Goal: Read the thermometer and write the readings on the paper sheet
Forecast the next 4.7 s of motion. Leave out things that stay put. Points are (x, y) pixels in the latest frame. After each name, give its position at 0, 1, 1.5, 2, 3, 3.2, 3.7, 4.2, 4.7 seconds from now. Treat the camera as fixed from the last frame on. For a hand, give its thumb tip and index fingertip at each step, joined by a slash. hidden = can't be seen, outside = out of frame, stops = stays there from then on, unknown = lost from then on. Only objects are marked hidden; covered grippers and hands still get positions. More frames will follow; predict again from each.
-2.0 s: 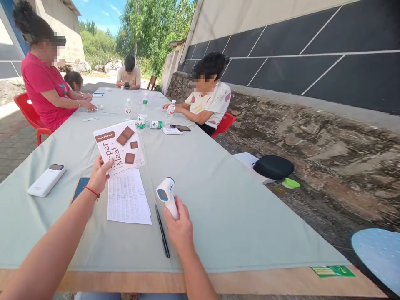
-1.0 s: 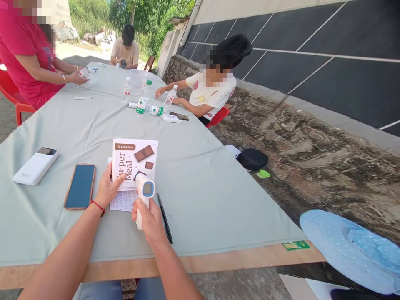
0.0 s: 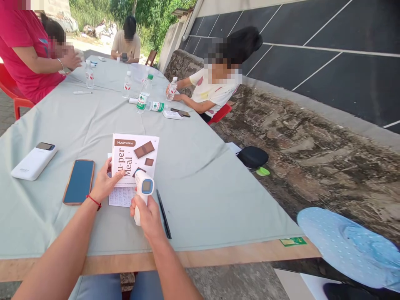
white and brown Super Meal box: (134, 158) (125, 138) (121, 130) stops
white and blue infrared thermometer: (161, 192) (209, 195) (174, 185) (177, 194) stops
black pen: (164, 214) (164, 214) (164, 214) (164, 216) (172, 216) (169, 215) stops

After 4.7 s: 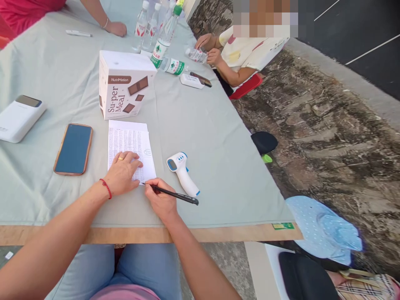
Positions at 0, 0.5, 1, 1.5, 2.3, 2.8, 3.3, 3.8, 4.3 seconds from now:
white and brown Super Meal box: (126, 84) (126, 84) (126, 84) (126, 84) (126, 84) (116, 79) (129, 76) (137, 114) (139, 115)
white and blue infrared thermometer: (181, 171) (181, 171) (181, 171) (181, 171) (195, 165) (195, 159) (210, 151) (168, 136) (160, 141)
left hand: (135, 179)/(141, 169) (135, 180)/(141, 169) (134, 179)/(140, 169) (134, 180)/(140, 169) (127, 164)/(130, 150) (110, 109)/(96, 88) (111, 97)/(107, 94) (125, 129)/(119, 123) (128, 130)/(119, 124)
right hand: (148, 185)/(146, 187) (148, 185)/(146, 187) (149, 185)/(147, 187) (149, 185)/(147, 188) (171, 166)/(171, 154) (187, 166)/(196, 161) (194, 157)/(192, 146) (163, 146)/(158, 146) (154, 150)/(152, 152)

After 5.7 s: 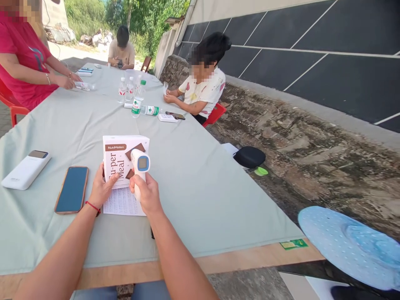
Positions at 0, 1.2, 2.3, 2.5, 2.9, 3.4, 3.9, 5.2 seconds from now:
white and brown Super Meal box: (124, 160) (125, 158) (119, 138) stops
white and blue infrared thermometer: (140, 169) (206, 197) (189, 206) stops
black pen: (152, 233) (152, 233) (158, 206) (164, 211) (170, 226) (170, 228) (168, 223) (167, 224)
left hand: (120, 173)/(115, 166) (120, 172)/(115, 163) (133, 200)/(136, 193) (133, 210)/(135, 203) (134, 214)/(135, 204) stops
right hand: (134, 177)/(133, 180) (196, 207)/(191, 198) (160, 212)/(151, 200) (160, 216)/(160, 199) (159, 215)/(157, 209) (147, 218)/(148, 217) (146, 218)/(148, 222) (146, 219)/(148, 223)

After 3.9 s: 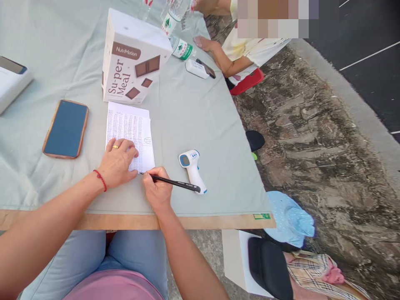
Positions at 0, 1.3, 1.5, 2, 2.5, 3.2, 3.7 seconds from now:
black pen: (171, 182) (170, 182) (171, 183) (172, 182) (172, 183) (174, 183) (180, 194)
right hand: (147, 174)/(148, 178) (147, 175)/(147, 179) (146, 175)/(148, 179) (148, 175)/(149, 179) (148, 175)/(149, 179) (149, 174)/(151, 179) (163, 171)/(162, 169)

